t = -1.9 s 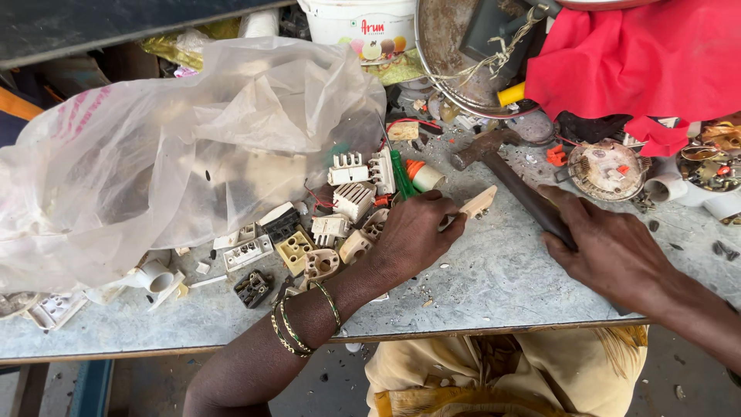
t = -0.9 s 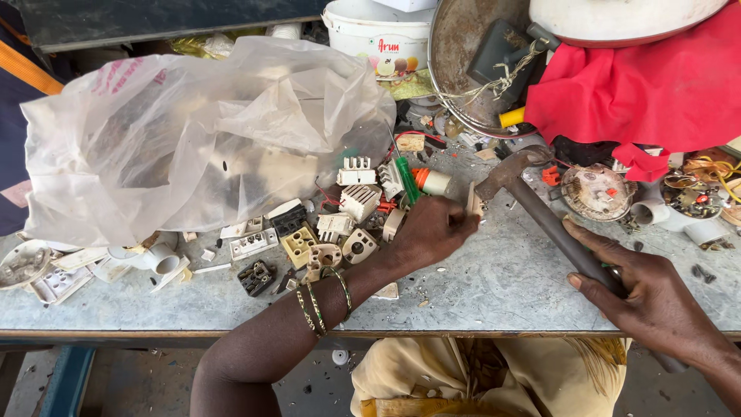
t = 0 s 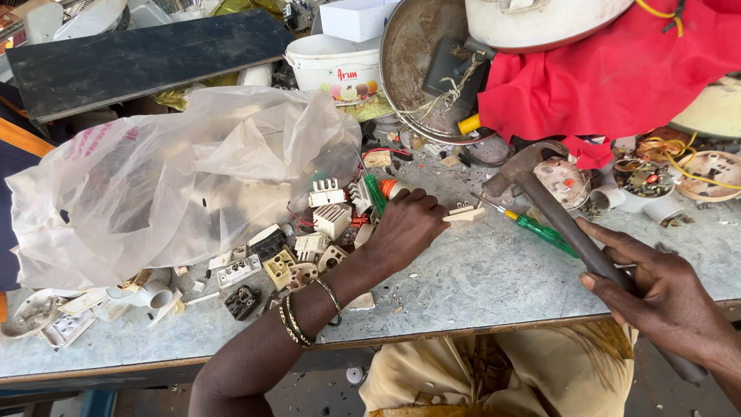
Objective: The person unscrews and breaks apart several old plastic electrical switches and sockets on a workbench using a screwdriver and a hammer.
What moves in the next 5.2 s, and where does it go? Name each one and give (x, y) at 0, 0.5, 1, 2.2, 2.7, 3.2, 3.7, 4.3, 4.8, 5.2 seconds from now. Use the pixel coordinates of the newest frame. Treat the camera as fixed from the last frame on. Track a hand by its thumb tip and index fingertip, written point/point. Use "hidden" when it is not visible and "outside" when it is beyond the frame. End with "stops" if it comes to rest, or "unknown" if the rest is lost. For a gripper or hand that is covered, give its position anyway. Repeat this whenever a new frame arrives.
claw hammer: (565, 226) (537, 224) (525, 211) (513, 221) (503, 220) (498, 216) (566, 182) (594, 184) (536, 197) (528, 201)
beige rectangular switch plate: (464, 214) (460, 210) (456, 207) (456, 207) (455, 205) (451, 202) (456, 202) (460, 204) (458, 207) (452, 216)
left hand: (444, 225)/(436, 216) (444, 227)/(434, 219) (440, 225)/(429, 218) (435, 223)/(430, 215) (427, 223)/(429, 213) (427, 221)/(427, 212) (424, 221)/(429, 208) (428, 225)/(430, 216) (426, 227)/(428, 217) (438, 208)/(420, 207)
right hand: (588, 287)/(588, 226) (560, 281)/(558, 226) (560, 274)/(557, 221) (547, 277)/(540, 223) (547, 271)/(541, 226) (543, 260)/(538, 216) (570, 246)/(583, 186) (573, 248)/(584, 192) (562, 256)/(556, 201) (551, 254)/(546, 201)

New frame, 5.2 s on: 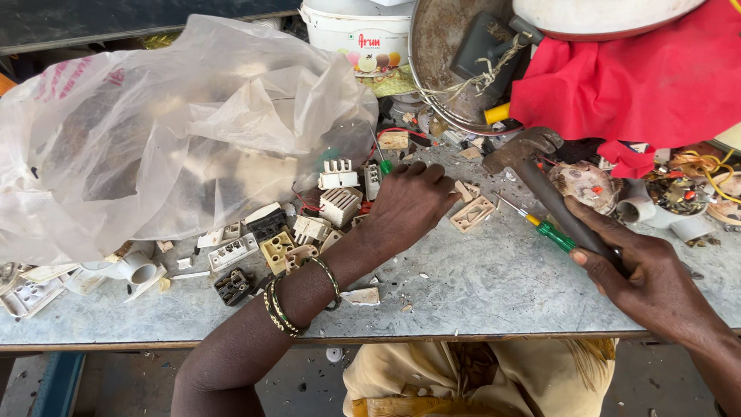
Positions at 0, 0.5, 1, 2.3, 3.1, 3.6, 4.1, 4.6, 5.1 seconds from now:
claw hammer: (553, 203) (539, 206) (535, 192) (503, 190) (581, 185) (564, 197) (566, 194) (558, 185) (552, 185)
small beige switch terminal block: (467, 190) (467, 190) (467, 190) (467, 190) (463, 168) (463, 183) stops
left hand: (458, 201)/(438, 198) (443, 182)/(431, 174) (430, 176)/(423, 169) (393, 169)/(384, 168) (441, 155)/(459, 135) (488, 216)/(460, 135) (489, 227)/(431, 140) (489, 228)/(435, 136) (489, 229)/(439, 139)
right hand: (572, 260)/(573, 205) (560, 261)/(557, 208) (549, 246)/(545, 195) (528, 227)/(516, 178) (589, 226)/(587, 171) (571, 244)/(570, 192) (571, 246)/(572, 193) (569, 239)/(568, 187) (562, 242)/(560, 189)

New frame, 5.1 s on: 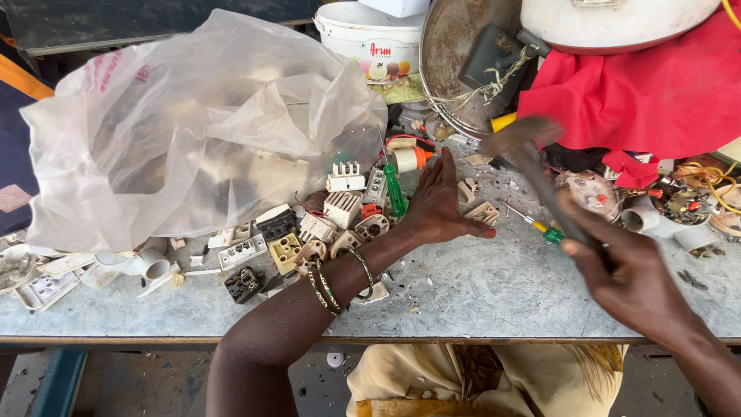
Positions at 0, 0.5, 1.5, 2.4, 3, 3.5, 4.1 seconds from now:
claw hammer: (552, 195) (565, 183) (571, 196) (545, 193) (518, 198) (581, 198) (630, 208)
beige rectangular switch plate: (482, 215) (482, 215) (482, 215) (482, 215) (482, 215) (482, 215) (525, 221)
left hand: (491, 237)/(443, 149) (487, 239)/(439, 152) (483, 223)/(444, 148) (467, 199)/(439, 122) (461, 212)/(434, 139) (471, 201)/(469, 145) (513, 223)/(502, 215)
right hand: (562, 249)/(560, 198) (566, 239)/(568, 188) (577, 233)/(573, 183) (552, 227)/(547, 174) (536, 225)/(521, 179) (586, 213)/(575, 164) (638, 233)/(633, 179)

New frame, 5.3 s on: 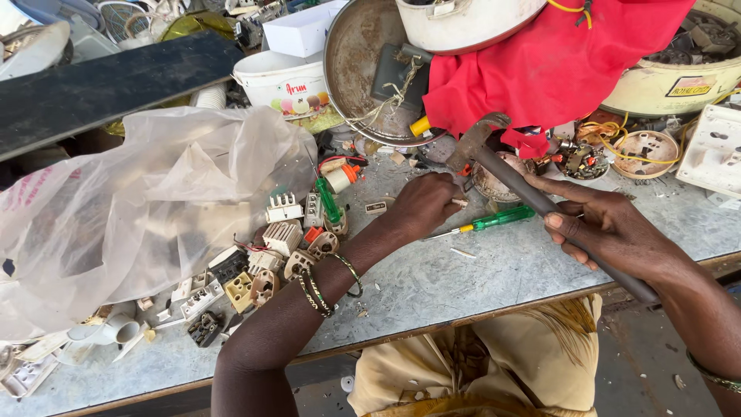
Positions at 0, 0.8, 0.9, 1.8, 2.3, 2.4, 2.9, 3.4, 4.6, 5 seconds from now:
claw hammer: (535, 199) (475, 195) (471, 199) (505, 181) (480, 191) (469, 193) (443, 190) (440, 201) (465, 168) (490, 174)
beige rectangular switch plate: (459, 203) (395, 220) stops
small beige switch terminal block: (380, 188) (380, 188) (380, 188) (403, 162) (395, 186) (395, 186) (395, 186) hidden hidden (408, 166)
left hand: (457, 210)/(455, 203) (399, 158)/(402, 150) (394, 152)/(402, 155) (394, 175)/(409, 150) (375, 172)/(382, 152) (387, 189)/(388, 146) (397, 219)/(376, 150) (394, 219)/(376, 151) (397, 221)/(379, 154) (412, 166)/(400, 161)
right hand: (542, 218)/(532, 177) (489, 222)/(473, 179) (484, 227)/(471, 188) (511, 207)/(508, 164) (488, 215)/(478, 174) (476, 217)/(465, 175) (455, 212)/(437, 172) (455, 217)/(431, 184) (477, 198)/(465, 149) (497, 201)/(488, 154)

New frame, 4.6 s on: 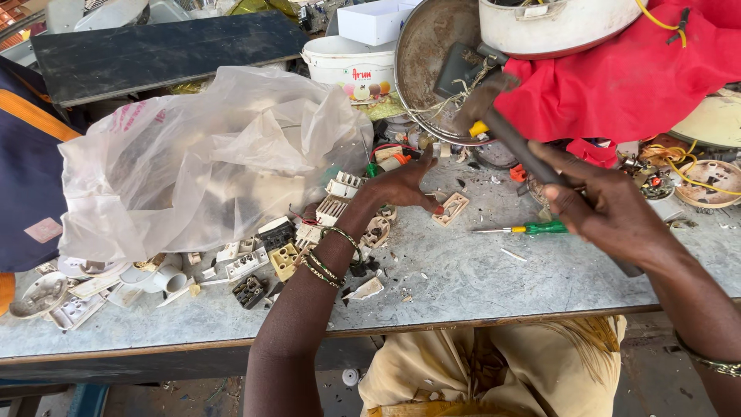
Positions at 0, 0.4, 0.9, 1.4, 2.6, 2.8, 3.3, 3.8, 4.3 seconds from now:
claw hammer: (535, 166) (562, 174) (524, 189) (540, 158) (513, 201) (506, 197) (509, 200) (512, 191) (511, 198)
small beige switch terminal block: hidden (462, 159) (439, 183) stops
left hand: (441, 213)/(428, 144) (461, 160)/(448, 153) (449, 200)/(435, 144) (449, 205)/(434, 143) (450, 215)/(429, 144) (446, 218)/(426, 145) (434, 224)/(425, 155) stops
right hand: (545, 198)/(537, 146) (567, 203)/(561, 154) (535, 216)/(524, 173) (552, 195)/(544, 149) (528, 226)/(510, 183) (524, 224)/(509, 185) (528, 226)/(515, 189) (532, 223)/(521, 183) (519, 224)/(509, 184)

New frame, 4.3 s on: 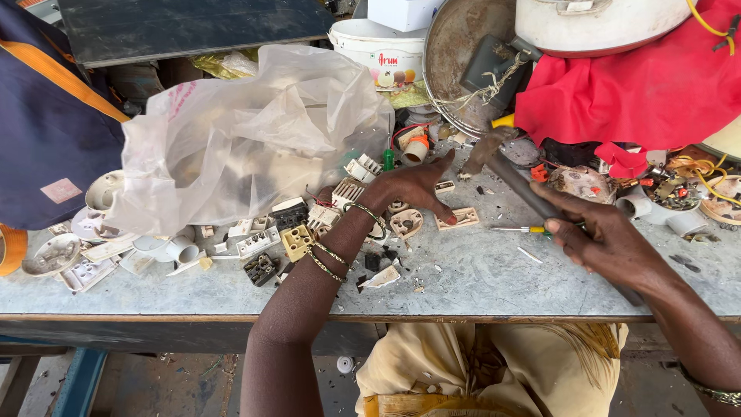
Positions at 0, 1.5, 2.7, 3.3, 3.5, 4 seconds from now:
claw hammer: (537, 202) (603, 191) (658, 220) (596, 208) (566, 209) (552, 199)
small beige switch terminal block: (464, 176) (464, 176) hidden (486, 181) (484, 183) (474, 184)
left hand: (453, 225)/(448, 150) (447, 183)/(449, 159) (524, 181)/(516, 177) (480, 182)/(472, 181) (473, 189)/(471, 182) (467, 203)/(471, 166)
right hand: (543, 229)/(537, 188) (605, 212)/(602, 169) (667, 252)/(664, 205) (601, 234)/(596, 189) (570, 232)/(559, 188) (562, 230)/(553, 187)

